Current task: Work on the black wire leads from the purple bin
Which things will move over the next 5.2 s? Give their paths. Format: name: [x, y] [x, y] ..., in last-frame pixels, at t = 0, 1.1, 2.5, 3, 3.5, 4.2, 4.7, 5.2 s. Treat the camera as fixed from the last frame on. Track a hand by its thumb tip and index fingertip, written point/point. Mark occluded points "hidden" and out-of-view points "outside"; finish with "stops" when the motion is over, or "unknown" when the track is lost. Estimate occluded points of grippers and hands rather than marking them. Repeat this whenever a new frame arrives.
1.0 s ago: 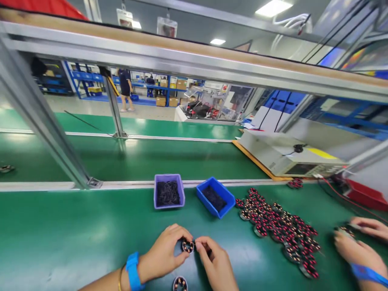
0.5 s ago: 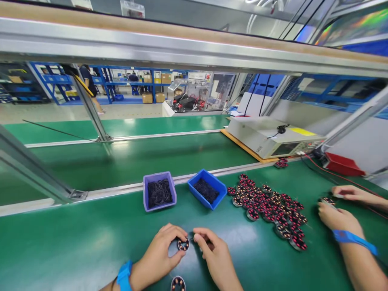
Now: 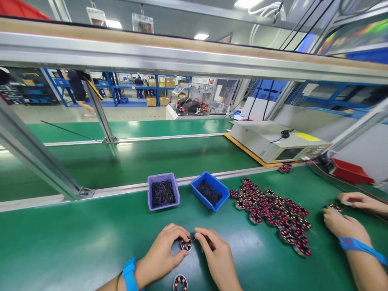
right hand: [198, 230]/[192, 229] [197, 232]/[191, 232] [197, 231]/[190, 229] [197, 233]/[191, 230] [195, 234]/[190, 231] [206, 225]/[199, 221] [211, 199]/[207, 198] [192, 227]/[189, 226]

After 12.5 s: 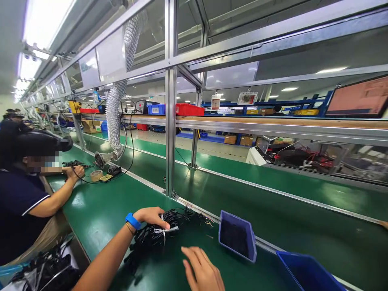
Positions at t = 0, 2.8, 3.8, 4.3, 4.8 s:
bundle of black cables: [159, 234] [169, 216] stops
white tie strip: [165, 231] [247, 180] stops
black cable with stripped leads: hidden [220, 282] [233, 262] [232, 261] [230, 260]
purple bin of black sleeves: [236, 236] [236, 236] [252, 267] [259, 272] [256, 287]
left hand: [170, 226]/[164, 222] [184, 277]/[191, 247] [244, 266]/[239, 271] outside [237, 262]/[232, 272]
right hand: [187, 258]/[179, 250] [218, 275]/[198, 273] outside/[252, 283] outside outside/[268, 290]

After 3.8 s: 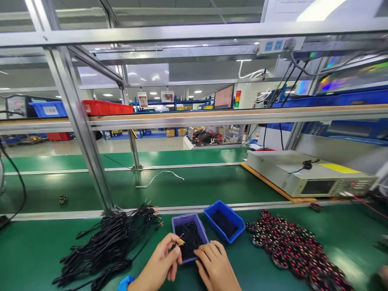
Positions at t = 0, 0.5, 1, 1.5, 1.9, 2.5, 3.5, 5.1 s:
black cable with stripped leads: [175, 245] [175, 244] [174, 243] [182, 242] [183, 244] [185, 248] [184, 247] [184, 253]
purple bin of black sleeves: [190, 236] [191, 239] [194, 249] [194, 242] stops
left hand: [182, 243]/[181, 247] [196, 277]/outside [178, 242]/[178, 252] [188, 240]/[185, 252] [189, 243]/[185, 255] [191, 249]/[188, 259] [192, 245]/[188, 259] [194, 254]/[191, 255]
right hand: [200, 254]/[191, 249] [195, 259]/[197, 276] [211, 252]/[202, 245] [194, 246]/[192, 253] [200, 242]/[196, 248] [197, 246]/[192, 250] [199, 241]/[194, 245] [196, 257]/[192, 261]

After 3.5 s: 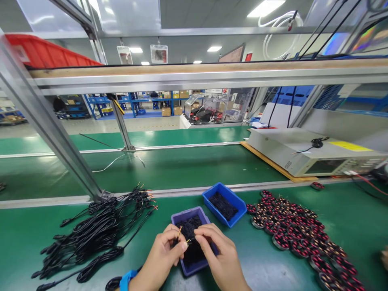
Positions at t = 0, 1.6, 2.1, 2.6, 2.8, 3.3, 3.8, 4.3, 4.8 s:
black cable with stripped leads: [181, 238] [181, 245] [182, 242] [183, 240] [184, 239] [186, 244] stops
left hand: [191, 238]/[186, 251] [192, 248]/[189, 246] unknown
right hand: [199, 232]/[193, 236] [195, 248]/[190, 252] unknown

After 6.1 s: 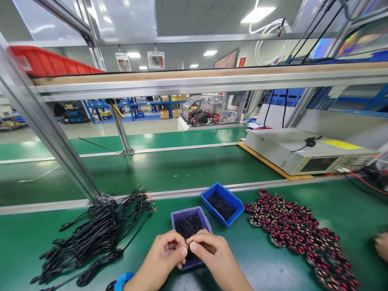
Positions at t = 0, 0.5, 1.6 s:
right hand: [189, 240]/[184, 245] [189, 242]/[183, 246] [194, 238]/[190, 237]

